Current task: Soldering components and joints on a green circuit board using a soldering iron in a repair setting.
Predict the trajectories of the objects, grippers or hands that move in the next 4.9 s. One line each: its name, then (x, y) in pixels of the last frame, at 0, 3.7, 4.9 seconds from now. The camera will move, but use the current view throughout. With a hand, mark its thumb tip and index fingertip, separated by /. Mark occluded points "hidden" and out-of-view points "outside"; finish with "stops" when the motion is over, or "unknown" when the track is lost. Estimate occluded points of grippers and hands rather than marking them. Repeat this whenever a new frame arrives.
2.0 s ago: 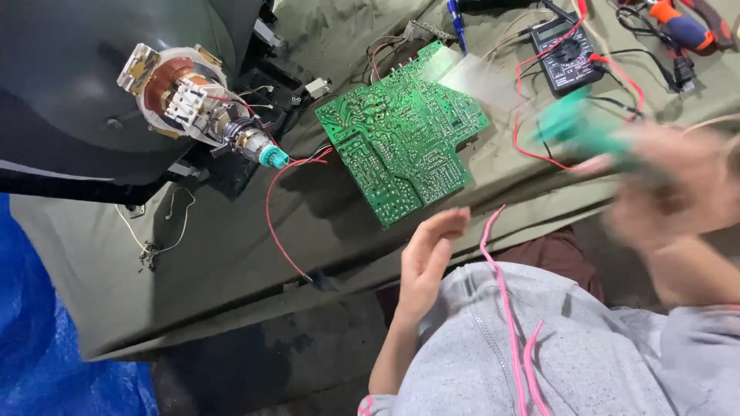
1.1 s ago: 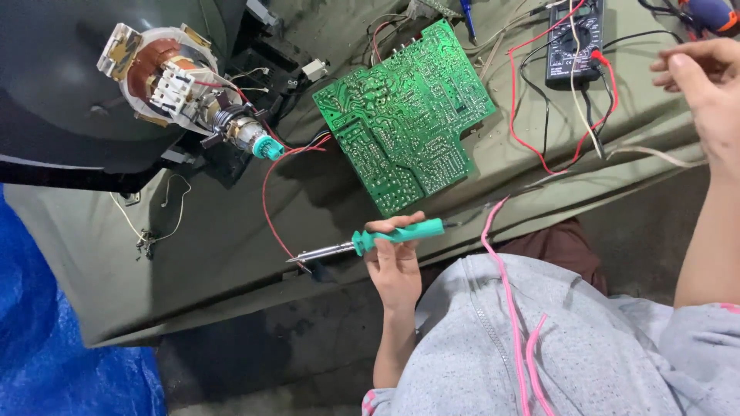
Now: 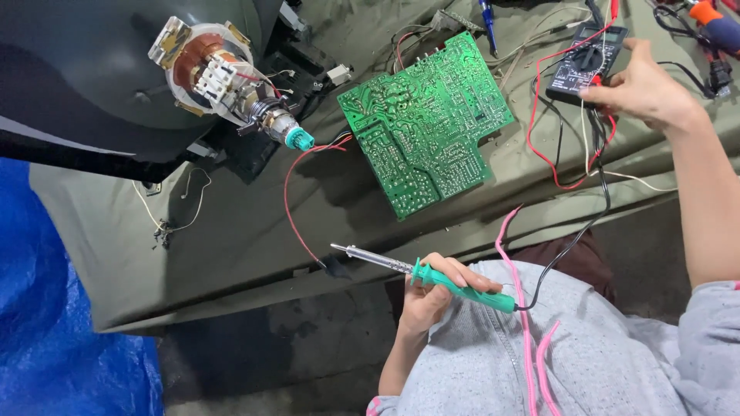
soldering iron with teal handle: (424, 273) (424, 229) (418, 192)
left hand: (445, 287)/(463, 283) (450, 236)/(452, 219) (441, 190)/(449, 189)
right hand: (583, 88)/(630, 48) outside unknown

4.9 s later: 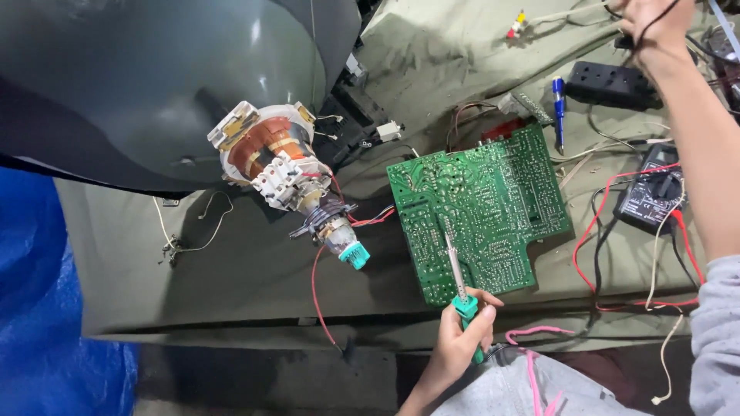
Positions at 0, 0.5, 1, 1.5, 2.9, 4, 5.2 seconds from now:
soldering iron with teal handle: (464, 300) (471, 295) (468, 296) (467, 279) (504, 286) (495, 280) (519, 181)
left hand: (491, 306)/(499, 306) (496, 302)/(505, 304) (494, 301)/(502, 302) (494, 287)/(501, 278) (527, 307)/(527, 275) (513, 289)/(515, 282) (420, 258)/(397, 235)

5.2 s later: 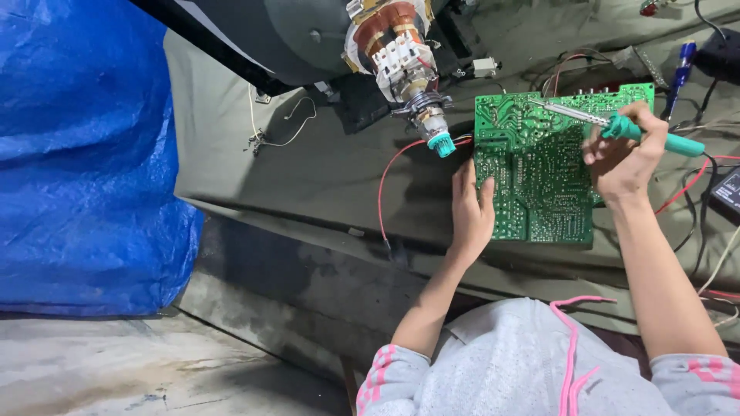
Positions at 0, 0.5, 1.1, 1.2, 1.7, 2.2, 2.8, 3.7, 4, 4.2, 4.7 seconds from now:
soldering iron with teal handle: (619, 126) (587, 125) (581, 131) (580, 132) (573, 131) stops
left hand: (489, 182)/(472, 160) (479, 183)/(469, 160) (477, 182)/(469, 160) (478, 183)/(469, 160) (477, 184)/(470, 163) (477, 185)/(470, 164) (472, 193)/(471, 169) stops
right hand: (640, 111)/(624, 120) (592, 105)/(599, 129) (593, 109)/(596, 136) (590, 110)/(595, 136) (579, 112)/(589, 137) stops

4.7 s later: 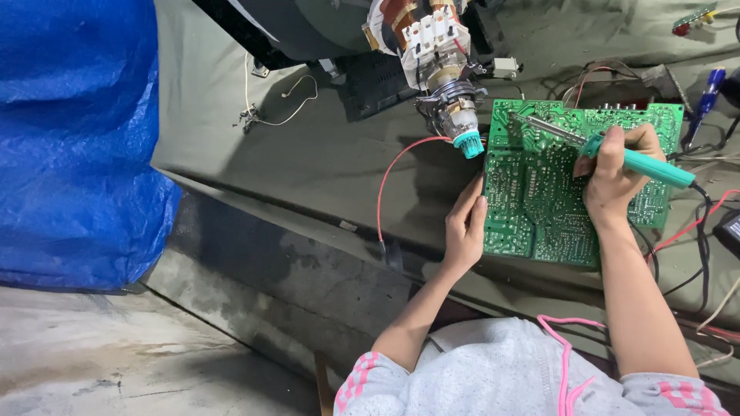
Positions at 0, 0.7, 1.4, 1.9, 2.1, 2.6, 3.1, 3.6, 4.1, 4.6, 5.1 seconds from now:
right hand: (614, 129)/(618, 158) (613, 127)/(617, 158) (615, 129)/(618, 158) (615, 130)/(619, 157) (613, 129)/(616, 151) (609, 127)/(612, 149) stops

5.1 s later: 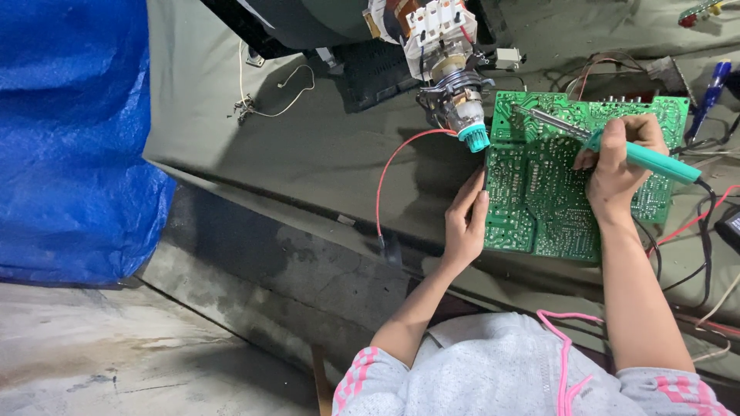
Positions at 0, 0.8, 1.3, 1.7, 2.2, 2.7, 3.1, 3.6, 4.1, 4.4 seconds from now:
right hand: (613, 122)/(613, 138) (613, 121)/(614, 137) (612, 121)/(615, 137) (611, 122)/(614, 138) (629, 127)/(625, 148) stops

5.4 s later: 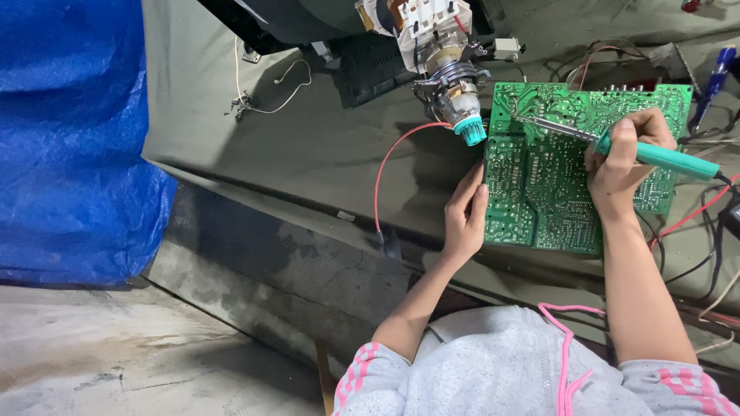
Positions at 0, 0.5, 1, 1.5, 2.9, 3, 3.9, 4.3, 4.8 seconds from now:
soldering iron with teal handle: (613, 144) (614, 144) (613, 144) (613, 144) (612, 144) (612, 144) (638, 128) (636, 124) (628, 130)
green circuit board: (578, 164) (579, 164) (578, 165) (578, 165) (579, 164) (579, 164) (586, 158) (601, 145) (607, 141)
left hand: (483, 191)/(483, 166) (483, 190)/(484, 166) (483, 191)/(484, 166) (484, 191)/(484, 166) (484, 190)/(483, 165) (484, 190)/(484, 165) (487, 184)/(487, 161) (499, 174)/(497, 149) (499, 175)/(498, 153)
right hand: (626, 122)/(622, 139) (629, 119)/(623, 138) (628, 121)/(622, 138) (628, 121)/(623, 139) (627, 120)/(623, 136) (628, 120)/(623, 136) (667, 101)/(641, 117) (676, 92)/(646, 116) (634, 102)/(639, 121)

